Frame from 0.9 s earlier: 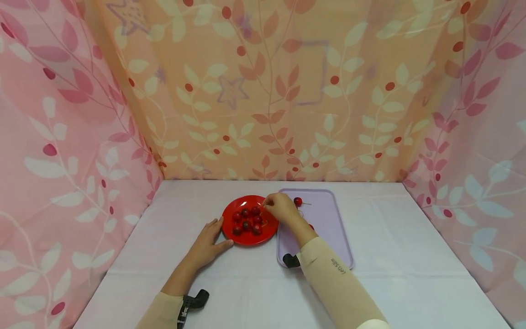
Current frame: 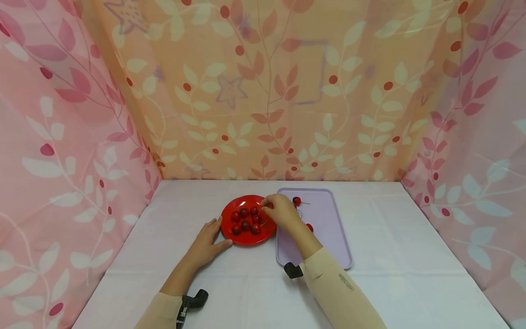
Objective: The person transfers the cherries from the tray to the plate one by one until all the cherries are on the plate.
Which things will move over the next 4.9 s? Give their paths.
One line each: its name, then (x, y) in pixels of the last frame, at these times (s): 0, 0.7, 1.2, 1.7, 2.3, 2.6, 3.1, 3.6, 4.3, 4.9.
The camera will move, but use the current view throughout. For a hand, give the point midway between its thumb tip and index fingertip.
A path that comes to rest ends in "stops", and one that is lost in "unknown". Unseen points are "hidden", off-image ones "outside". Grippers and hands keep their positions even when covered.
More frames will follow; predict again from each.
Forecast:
right hand: (261, 208) (276, 213) (287, 212) (300, 208) (312, 200) (312, 200) (309, 204) (308, 204) (309, 204) (311, 200)

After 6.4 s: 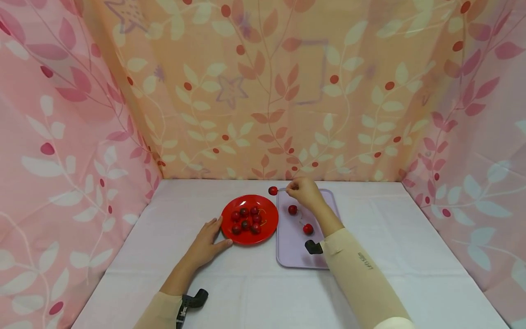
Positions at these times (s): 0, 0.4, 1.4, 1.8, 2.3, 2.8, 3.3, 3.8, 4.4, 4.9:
red cherry: (273, 191) (265, 192) (253, 203) stops
right hand: (286, 191) (278, 193) (265, 202) (263, 203) (262, 203) (262, 205) (278, 208) (292, 211) (300, 214) (298, 219)

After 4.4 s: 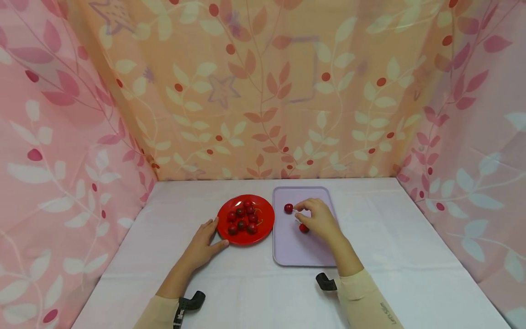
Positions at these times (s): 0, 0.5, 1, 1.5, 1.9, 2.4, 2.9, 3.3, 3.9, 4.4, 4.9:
bright red cherry: (304, 228) (304, 228) (304, 227) (304, 226) (304, 226) (311, 227) (306, 218) (302, 214) (295, 209) (282, 212) (268, 216)
right hand: (295, 213) (294, 217) (292, 222) (294, 220) (299, 216) (309, 218) (311, 213) (309, 211) (304, 207) (290, 209) (278, 212)

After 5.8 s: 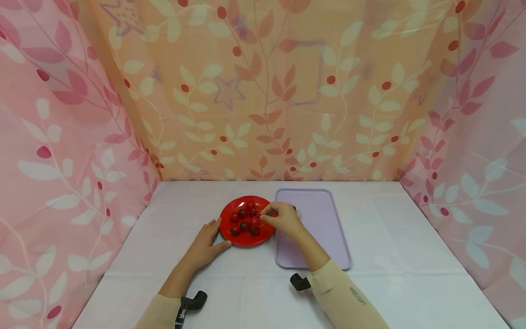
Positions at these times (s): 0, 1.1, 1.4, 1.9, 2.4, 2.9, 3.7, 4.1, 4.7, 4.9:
bright red cherry: (255, 222) (246, 232) stops
right hand: (260, 218) (250, 226) (252, 225) (251, 223) (254, 219) (259, 217) (276, 211) (285, 208) (298, 206) (300, 206)

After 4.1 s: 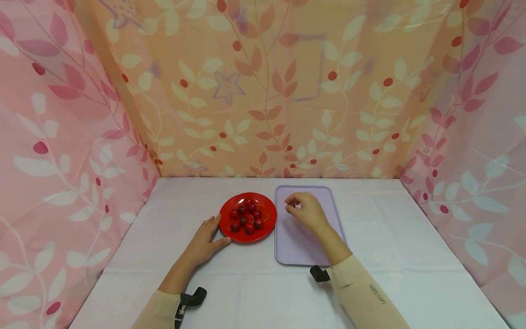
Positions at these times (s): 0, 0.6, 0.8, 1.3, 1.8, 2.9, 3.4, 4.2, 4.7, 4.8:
dark red cherry: (292, 205) (292, 205) (292, 205) (292, 205) (292, 205) (289, 207) (288, 204) (283, 196) (276, 192) (274, 193)
right hand: (285, 206) (298, 203) (300, 204) (300, 207) (299, 210) (298, 208) (296, 203) (290, 193) (282, 189) (280, 189)

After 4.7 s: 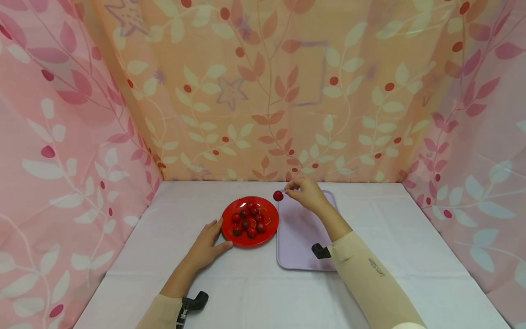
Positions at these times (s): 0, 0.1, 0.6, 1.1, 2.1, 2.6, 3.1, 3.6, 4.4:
dark red cherry: (278, 196) (275, 196) (265, 198) (260, 205) (247, 213) (248, 215) stops
right hand: (284, 192) (282, 192) (271, 194) (263, 200) (253, 208) (254, 211) stops

